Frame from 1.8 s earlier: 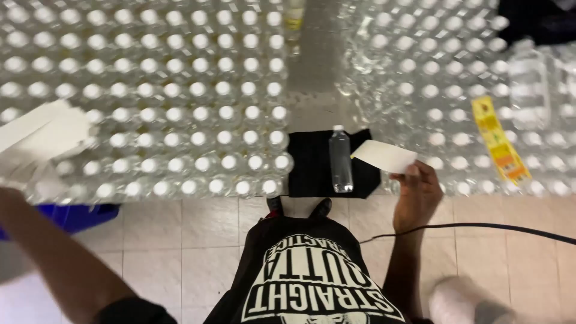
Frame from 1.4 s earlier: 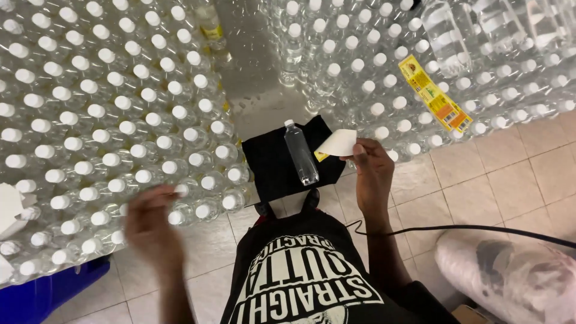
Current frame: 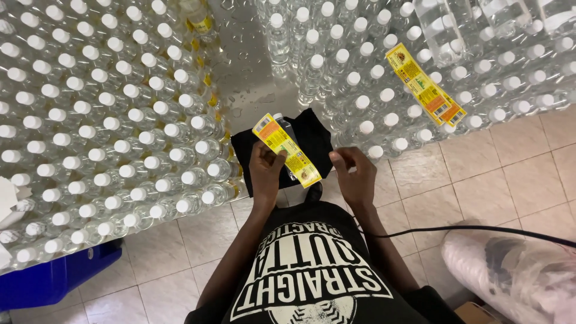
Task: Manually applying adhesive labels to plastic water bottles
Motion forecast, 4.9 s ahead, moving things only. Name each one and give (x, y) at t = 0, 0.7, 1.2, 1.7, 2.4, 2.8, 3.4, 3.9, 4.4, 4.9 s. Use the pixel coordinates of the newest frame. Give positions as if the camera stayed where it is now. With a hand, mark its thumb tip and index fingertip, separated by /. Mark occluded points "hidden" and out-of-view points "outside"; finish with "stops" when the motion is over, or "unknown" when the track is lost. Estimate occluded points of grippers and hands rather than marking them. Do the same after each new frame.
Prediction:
yellow adhesive label: (286, 150) (306, 150) (299, 157) (298, 159) stops
left hand: (286, 150)/(273, 138) (311, 184)/(313, 179) (288, 160)/(287, 163) (289, 164)/(284, 168) (291, 165)/(285, 169) (288, 162)/(283, 166) (287, 160)/(282, 166) (288, 163)/(283, 170) stops
right hand: (330, 152)/(333, 153) (321, 148)/(322, 148) (314, 154)/(315, 154) (312, 158)/(313, 158) (311, 159)/(314, 158) (309, 157)/(311, 154) stops

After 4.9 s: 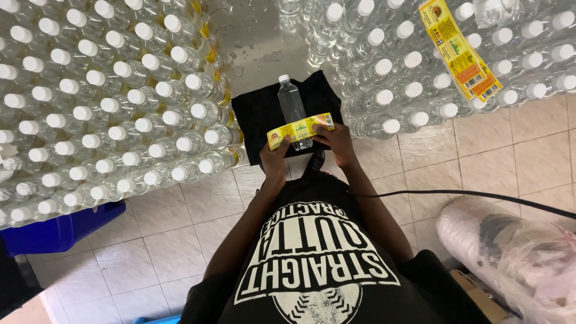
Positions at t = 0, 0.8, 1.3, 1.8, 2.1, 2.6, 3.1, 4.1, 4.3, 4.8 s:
clear plastic water bottle: (293, 112) (293, 112) (291, 111) (273, 124) (265, 124) (311, 134) (336, 144) (380, 90) (365, 99) (322, 126)
yellow adhesive label: (301, 129) (299, 129) (296, 128) (314, 141) (301, 126) (344, 153) (369, 153) (319, 86) (313, 91) (302, 110)
left hand: (294, 133)/(289, 140) (293, 134)/(287, 137) (292, 134)/(285, 136) (246, 140)/(230, 88) (256, 109)/(231, 94) (324, 122)/(292, 104) (355, 135)/(318, 111) (340, 128)/(333, 103) (334, 118)/(317, 91) (318, 131)/(304, 102)
right hand: (312, 128)/(315, 125) (310, 128)/(312, 125) (305, 129)/(311, 119) (313, 163)/(325, 110) (313, 144)/(334, 108) (320, 163)/(339, 109) (350, 172)/(349, 119) (331, 111)/(365, 81) (321, 123)/(349, 93) (299, 149)/(307, 99)

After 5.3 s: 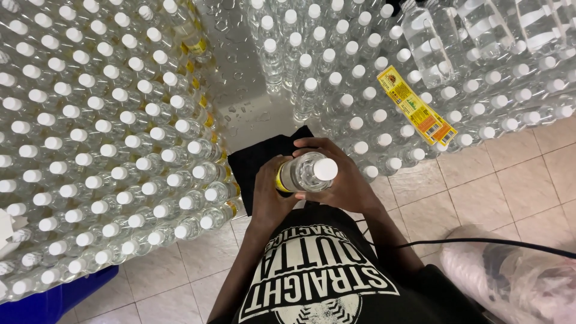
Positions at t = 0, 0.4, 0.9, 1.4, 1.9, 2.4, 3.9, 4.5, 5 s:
clear plastic water bottle: (305, 173) (284, 109) (213, 53) (205, 46) (197, 48) stops
yellow adhesive label: (281, 180) (265, 128) (216, 76) (211, 68) (207, 61) stops
clear plastic water bottle: (362, 170) (362, 170) (362, 170) (362, 170) (362, 170) (362, 170) (360, 171) (363, 184) (319, 177)
black cloth: (268, 163) (268, 163) (268, 163) (268, 163) (268, 163) (268, 163) (281, 168) (291, 166) (290, 168)
left hand: (307, 190)/(287, 162) (300, 195)/(285, 174) (303, 207)/(299, 189) (297, 195)/(295, 181) (207, 154)/(208, 134) (319, 205)/(308, 148) (323, 148)/(318, 138) (325, 143)/(326, 138) (282, 188)/(282, 180)
right hand: (291, 197)/(293, 155) (272, 132)/(290, 97) (205, 67)/(219, 42) (201, 66)/(210, 32) (237, 149)/(226, 145) (319, 118)/(278, 98) (355, 177)/(357, 167) (352, 189)/(368, 170) (305, 166)/(316, 143)

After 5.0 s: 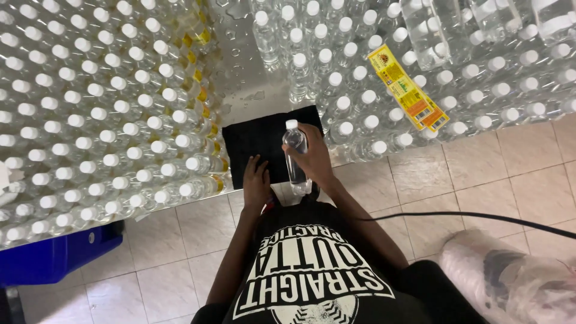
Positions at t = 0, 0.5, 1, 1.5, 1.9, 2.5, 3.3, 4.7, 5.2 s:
clear plastic water bottle: (296, 157) (281, 146) (277, 144) stops
yellow adhesive label: (404, 88) (404, 88) (404, 88) (405, 81) (379, 96) (321, 140) (318, 161) (311, 165) (310, 147)
left hand: (267, 168)/(268, 160) (263, 174)/(269, 164) (261, 167)/(260, 165) (254, 178)/(256, 170) (284, 157)/(293, 155) (290, 131)/(291, 120) (309, 149)/(311, 146) (309, 152)/(303, 129) (298, 161)/(305, 145)
right hand: (284, 144)/(299, 123) (265, 133)/(281, 114) (382, 132)/(383, 123) (414, 114)/(411, 103) (411, 125)/(411, 113) (359, 151)/(362, 138) (318, 149)/(317, 141) (324, 160)/(326, 148) (321, 153)/(322, 147)

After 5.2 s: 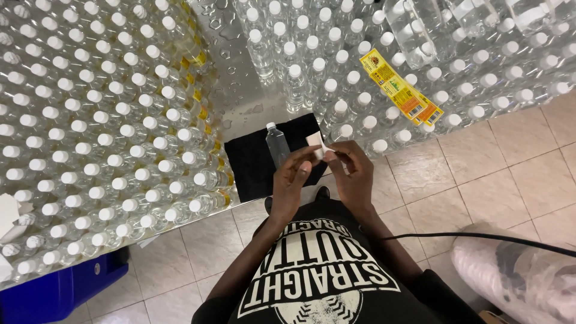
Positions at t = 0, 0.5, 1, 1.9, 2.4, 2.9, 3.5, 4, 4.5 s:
yellow adhesive label: (318, 147) (307, 166) (288, 138) (292, 129) (278, 135) (273, 139) (288, 158) (286, 167) (286, 168)
white label backing strip: hidden hidden (207, 157) outside hidden hidden hidden hidden hidden
left hand: (308, 162)/(313, 146) (286, 161)/(292, 156) (168, 167)/(174, 161) outside (171, 186)/(170, 182) (277, 153)/(269, 143) (277, 159)/(269, 159) (278, 169)/(265, 173) (277, 171)/(265, 176)
right hand: (329, 151)/(329, 146) (297, 168)/(295, 161) (323, 140)/(322, 137) (319, 130)/(321, 134) (296, 135)/(295, 132) (282, 156)/(279, 143) (303, 159)/(302, 160) (296, 160)/(301, 162) (295, 162)/(300, 163)

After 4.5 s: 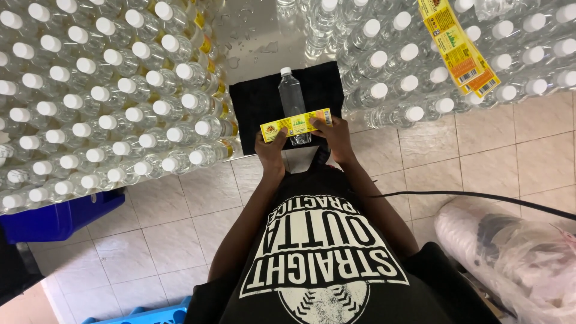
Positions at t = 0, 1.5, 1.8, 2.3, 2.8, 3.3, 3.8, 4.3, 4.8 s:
clear plastic water bottle: (293, 105) (293, 105) (294, 107) (281, 116) (283, 114) (292, 123) (300, 127) (375, 108) (349, 123)
yellow adhesive label: (296, 124) (294, 124) (293, 121) (319, 133) (325, 113) (316, 152) (319, 155) (324, 100) (313, 130)
left hand: (287, 127)/(272, 130) (289, 128)/(270, 125) (289, 127)/(267, 121) (275, 113)/(261, 78) (300, 103)/(266, 86) (320, 123)/(283, 93) (337, 143)/(306, 94) (335, 150)/(326, 118) (324, 140)/(313, 112)
right hand: (308, 119)/(313, 120) (299, 125)/(310, 120) (295, 121)/(312, 113) (314, 155)/(339, 97) (308, 157)/(322, 121) (310, 155)/(325, 98) (309, 157)/(324, 114) (341, 113)/(365, 95) (315, 140)/(338, 115)

